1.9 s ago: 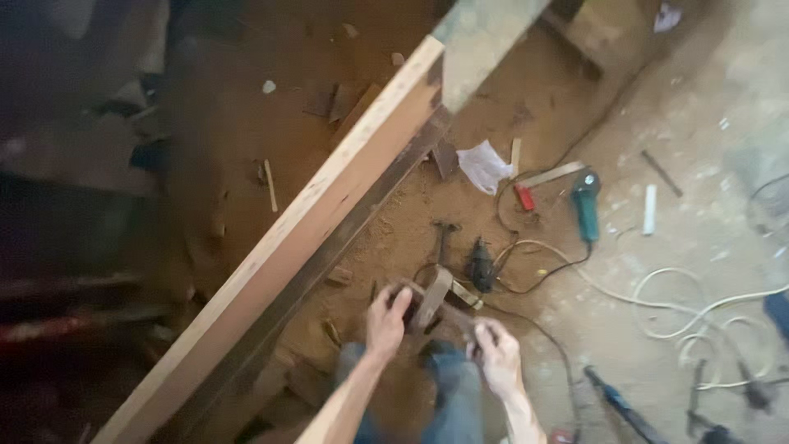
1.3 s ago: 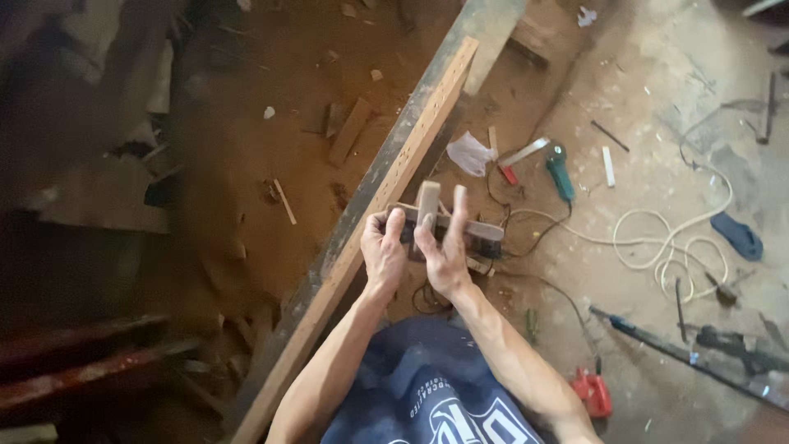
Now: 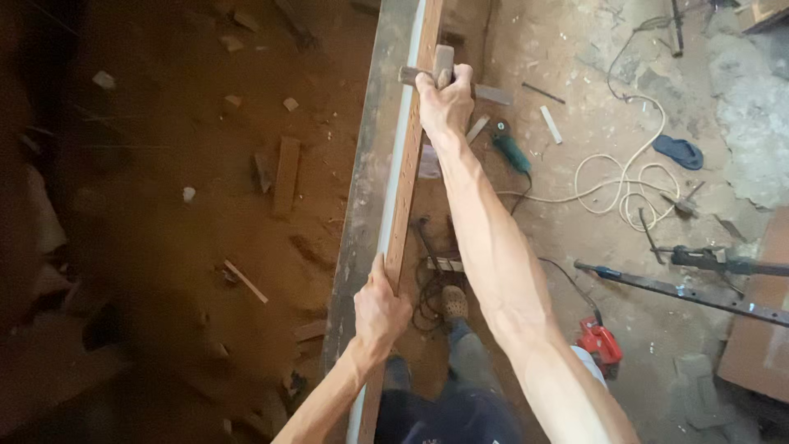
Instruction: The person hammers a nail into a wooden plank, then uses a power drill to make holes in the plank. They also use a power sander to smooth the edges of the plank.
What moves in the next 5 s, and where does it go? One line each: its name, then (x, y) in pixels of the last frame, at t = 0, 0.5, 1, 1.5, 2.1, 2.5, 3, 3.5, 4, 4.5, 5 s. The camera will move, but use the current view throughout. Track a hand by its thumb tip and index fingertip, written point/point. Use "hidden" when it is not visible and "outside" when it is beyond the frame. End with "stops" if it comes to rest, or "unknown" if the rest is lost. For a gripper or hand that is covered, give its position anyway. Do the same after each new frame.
wooden hand plane with crossbar: (443, 76) (424, 175) (377, 271) (374, 277) (363, 346) (450, 258) (459, 263) (387, 296) (405, 258) hidden hidden
left hand: (399, 295)/(375, 254) (407, 256)/(381, 216) (357, 359)/(338, 305) (355, 376)/(330, 325) (361, 381)/(339, 344) (373, 261)/(371, 261) (287, 396)/(285, 381) (330, 382)/(313, 385) (427, 324)/(422, 328) (497, 256)/(481, 262) (672, 152)/(652, 159)
right hand: (424, 77)/(444, 75) (405, 175)/(431, 169) (354, 271)/(382, 260) (353, 289)/(380, 266) (337, 341)/(382, 297) (417, 249)/(436, 203) (428, 271)/(444, 231) (385, 314)/(390, 290) (407, 265)/(419, 251) (568, 274)/(570, 269) outside

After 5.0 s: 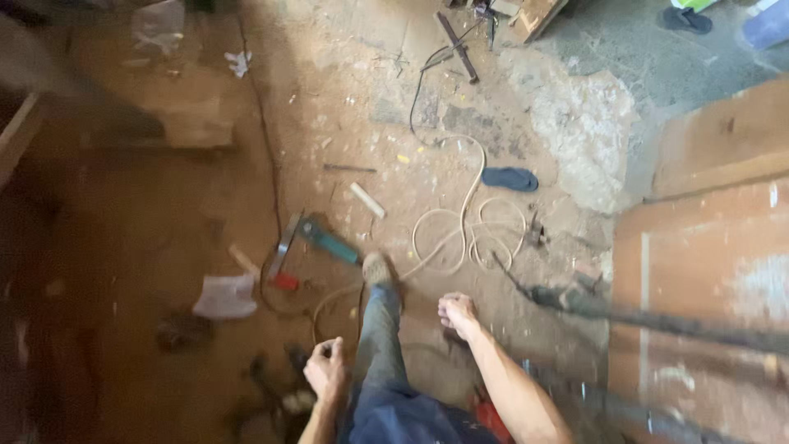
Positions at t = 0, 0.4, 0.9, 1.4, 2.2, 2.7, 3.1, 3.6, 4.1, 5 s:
claw hammer: (263, 381) (263, 381) (263, 381) (263, 381) (263, 381) (263, 381) (263, 381) (263, 381) outside outside
small metal nails: hidden hidden (377, 75) (378, 70) (310, 290) (325, 442) outside outside outside outside
left hand: (340, 344)/(335, 348) (370, 195)/(368, 189) (367, 134)/(368, 134) (372, 158)/(374, 161) (301, 298)/(298, 294) outside/(323, 436) outside outside outside outside
right hand: (436, 303)/(436, 302) (408, 163)/(408, 160) (373, 85)/(383, 78) (375, 71)/(378, 66) (311, 286)/(316, 288) outside/(325, 433) outside outside outside outside

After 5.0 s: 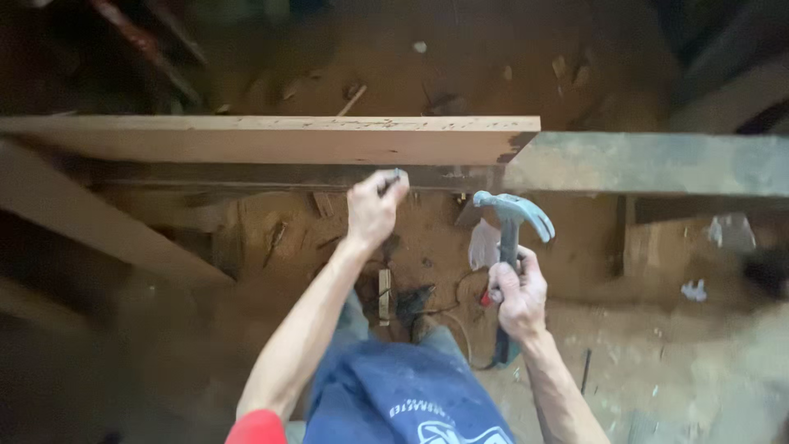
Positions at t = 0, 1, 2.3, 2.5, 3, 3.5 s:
claw hammer: (509, 253) (461, 224) (449, 190) (497, 164) (531, 173) (446, 208)
small metal nails: (391, 181) (395, 134) (408, 147) (409, 148) stops
left hand: (402, 183)/(403, 181) (400, 137)/(404, 130) (403, 163)/(411, 145) (401, 162)/(412, 145) (403, 166)/(413, 149) (404, 170)/(411, 146)
right hand: (502, 269)/(503, 253) (439, 199)/(446, 186) (418, 159)/(432, 134) (456, 152)/(471, 124) (468, 158)/(482, 134) (426, 176)/(436, 162)

